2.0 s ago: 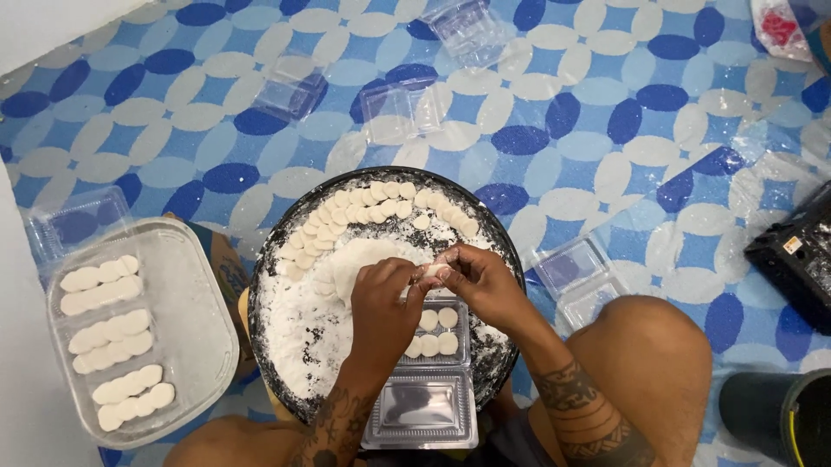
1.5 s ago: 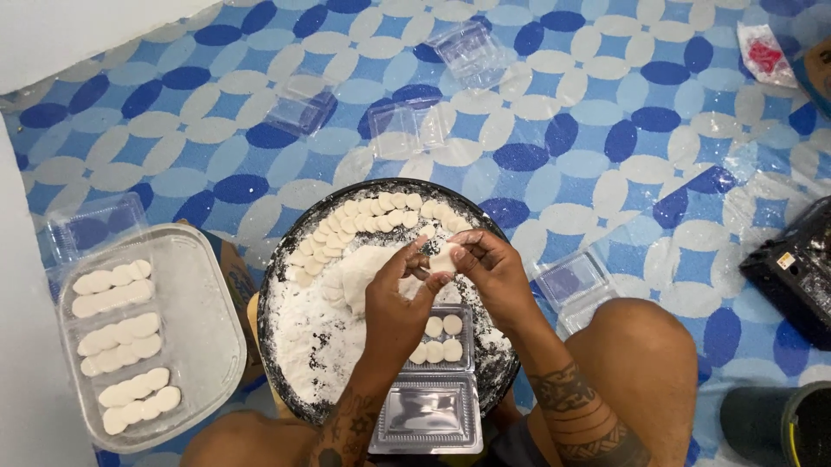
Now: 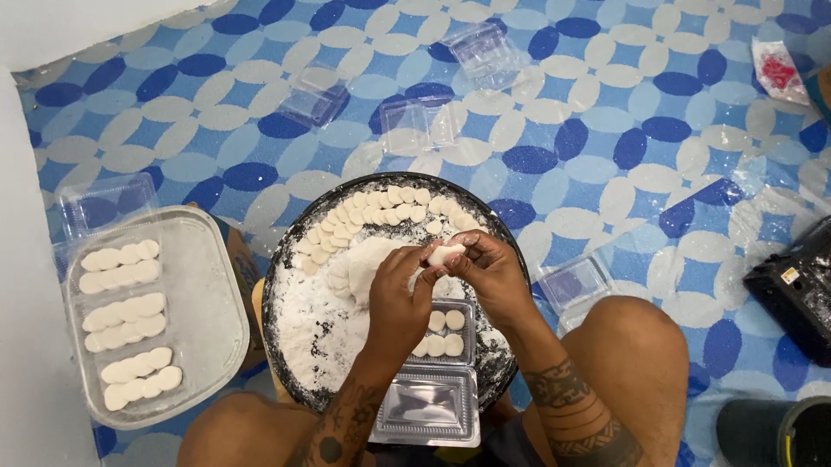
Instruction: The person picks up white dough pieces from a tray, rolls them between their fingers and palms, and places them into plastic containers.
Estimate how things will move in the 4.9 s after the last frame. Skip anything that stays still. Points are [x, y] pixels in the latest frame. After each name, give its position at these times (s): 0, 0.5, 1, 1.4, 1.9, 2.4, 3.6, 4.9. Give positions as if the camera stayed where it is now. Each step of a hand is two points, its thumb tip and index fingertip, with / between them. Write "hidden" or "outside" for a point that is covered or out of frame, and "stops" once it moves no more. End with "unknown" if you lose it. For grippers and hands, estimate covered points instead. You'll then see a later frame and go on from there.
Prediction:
left hand: [440, 267]/[438, 253] [433, 259]/[434, 241] [442, 270]/[430, 247] [423, 269]/[419, 259] [430, 262]/[429, 255] [453, 264]/[438, 259] [446, 276]/[446, 270] [441, 265]/[439, 262]
right hand: [444, 250]/[444, 243] [441, 252]/[448, 242] [451, 246]/[447, 233] [441, 253]/[437, 243] [446, 257]/[438, 249] [444, 262]/[449, 244] [454, 263]/[457, 257] [440, 258]/[440, 252]

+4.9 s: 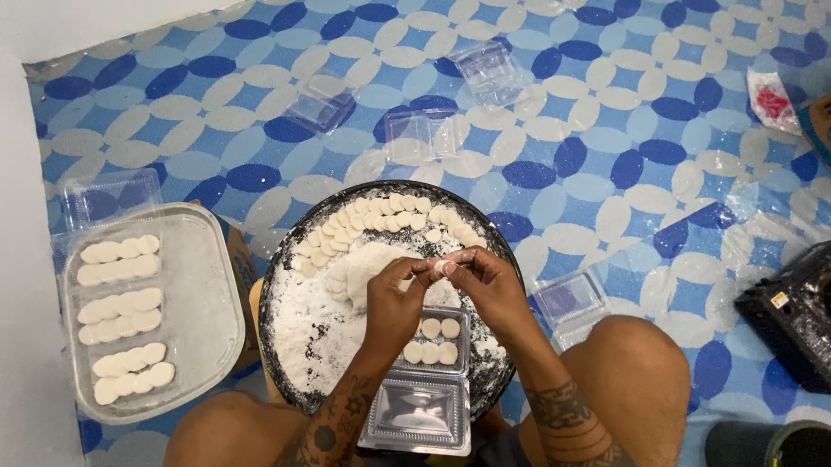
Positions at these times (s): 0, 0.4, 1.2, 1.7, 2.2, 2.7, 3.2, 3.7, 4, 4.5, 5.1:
left hand: [440, 270]/[439, 268] [446, 280]/[440, 260] [436, 272]/[439, 263] [460, 289]/[445, 242] [453, 282]/[440, 257] [443, 272]/[438, 254] [441, 270]/[437, 265] [438, 266]/[434, 269] [441, 272]/[437, 271] [445, 281]/[436, 271] [448, 274]/[446, 264]
right hand: [441, 263]/[440, 257] [444, 268]/[447, 251] [436, 275]/[436, 258] [453, 261]/[451, 259] [453, 269]/[455, 253] [451, 269]/[454, 247] [453, 272]/[453, 249] [446, 268]/[448, 259] stops

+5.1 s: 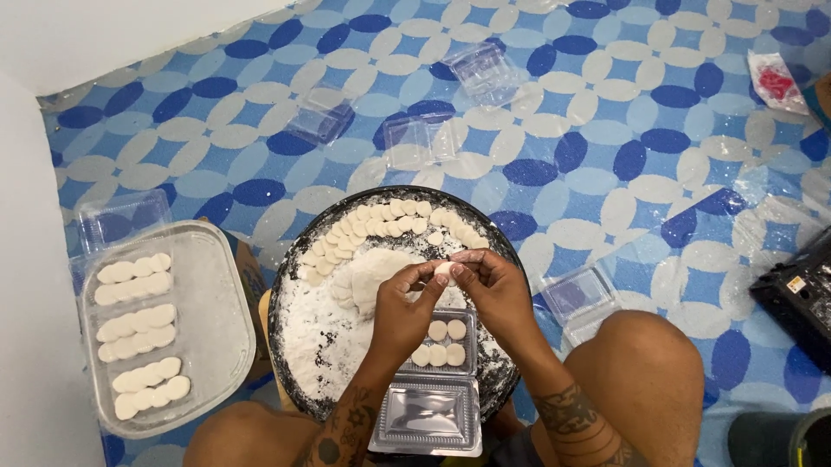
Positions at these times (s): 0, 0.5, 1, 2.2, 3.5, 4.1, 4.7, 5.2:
left hand: [449, 276]/[447, 266] [439, 273]/[432, 259] [441, 275]/[435, 262] [441, 274]/[434, 255] [443, 278]/[435, 259] [443, 270]/[435, 259] [434, 265]/[434, 256] [445, 274]/[438, 261]

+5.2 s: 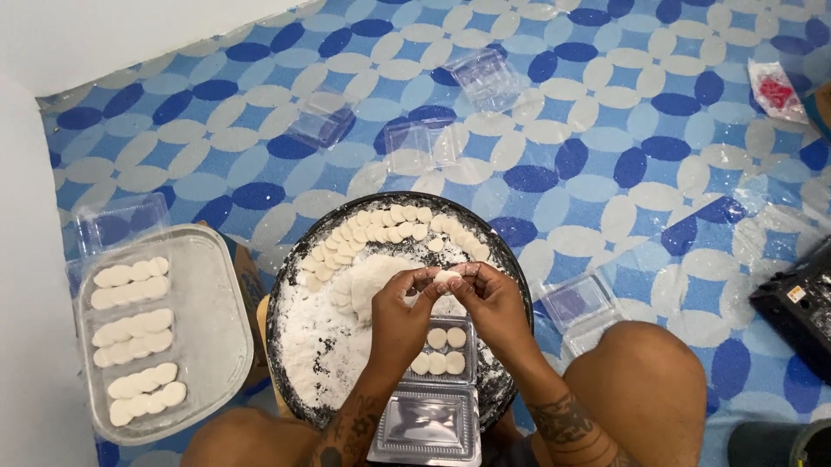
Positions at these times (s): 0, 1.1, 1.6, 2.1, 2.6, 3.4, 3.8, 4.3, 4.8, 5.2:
left hand: [445, 284]/[437, 270] [458, 294]/[441, 265] [457, 301]/[445, 261] [448, 301]/[437, 265] stops
right hand: [450, 280]/[446, 272] [458, 269]/[459, 266] [451, 283]/[460, 257] [449, 280]/[449, 269] [446, 285]/[452, 264] [446, 282]/[447, 269] [450, 276]/[448, 267] [443, 284]/[441, 268] [444, 291]/[445, 263] [446, 288]/[450, 263]

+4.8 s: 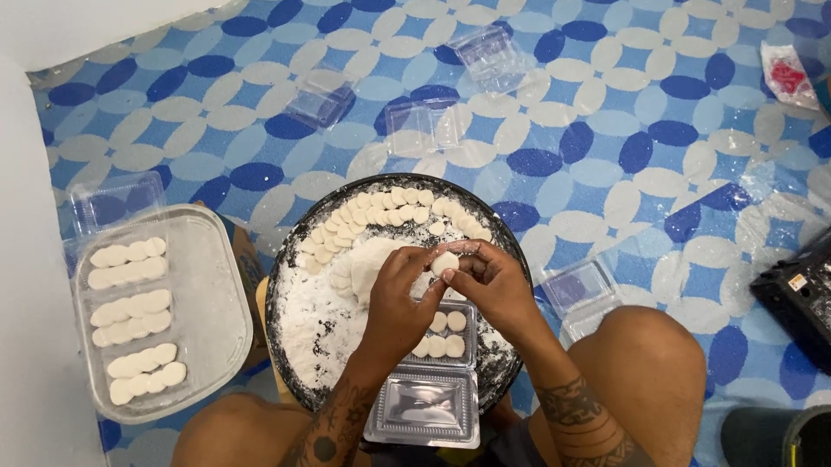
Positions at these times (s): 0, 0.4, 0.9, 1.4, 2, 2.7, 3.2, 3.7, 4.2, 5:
left hand: [445, 277]/[442, 251] [449, 282]/[444, 253] [451, 284]/[447, 258] [451, 283]/[445, 260] [449, 281]/[446, 257] [434, 269]/[430, 244] [434, 275]/[427, 245] [432, 263]/[434, 258] [436, 269]/[439, 270] [437, 267]/[440, 270]

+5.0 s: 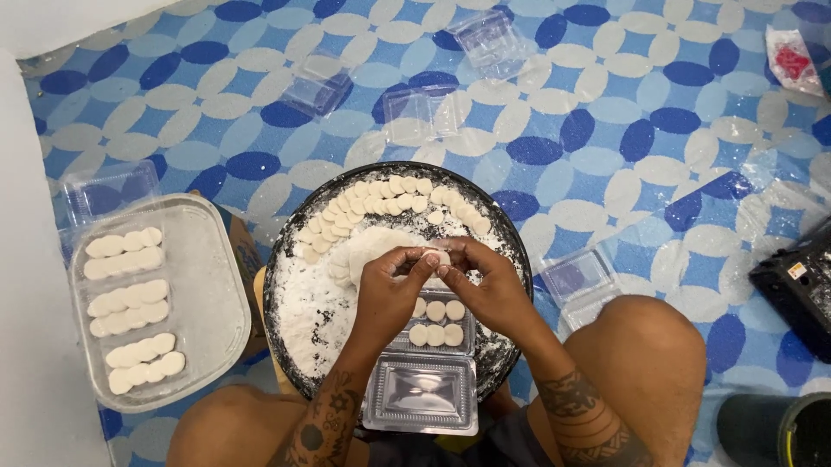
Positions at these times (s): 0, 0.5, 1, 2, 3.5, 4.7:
small white dough piece: [436, 259] [440, 257] [440, 259] [438, 252] [447, 255] [403, 284]
left hand: [436, 256]/[440, 258] [439, 264]/[439, 265] [428, 257]/[433, 266] [439, 257]/[439, 265] [435, 258]/[438, 264] [395, 282]/[396, 278]
right hand: [441, 267]/[435, 243] [451, 255]/[446, 243] [455, 259]/[452, 228] [450, 261]/[444, 239] [460, 252]/[460, 231] [407, 283]/[405, 269]

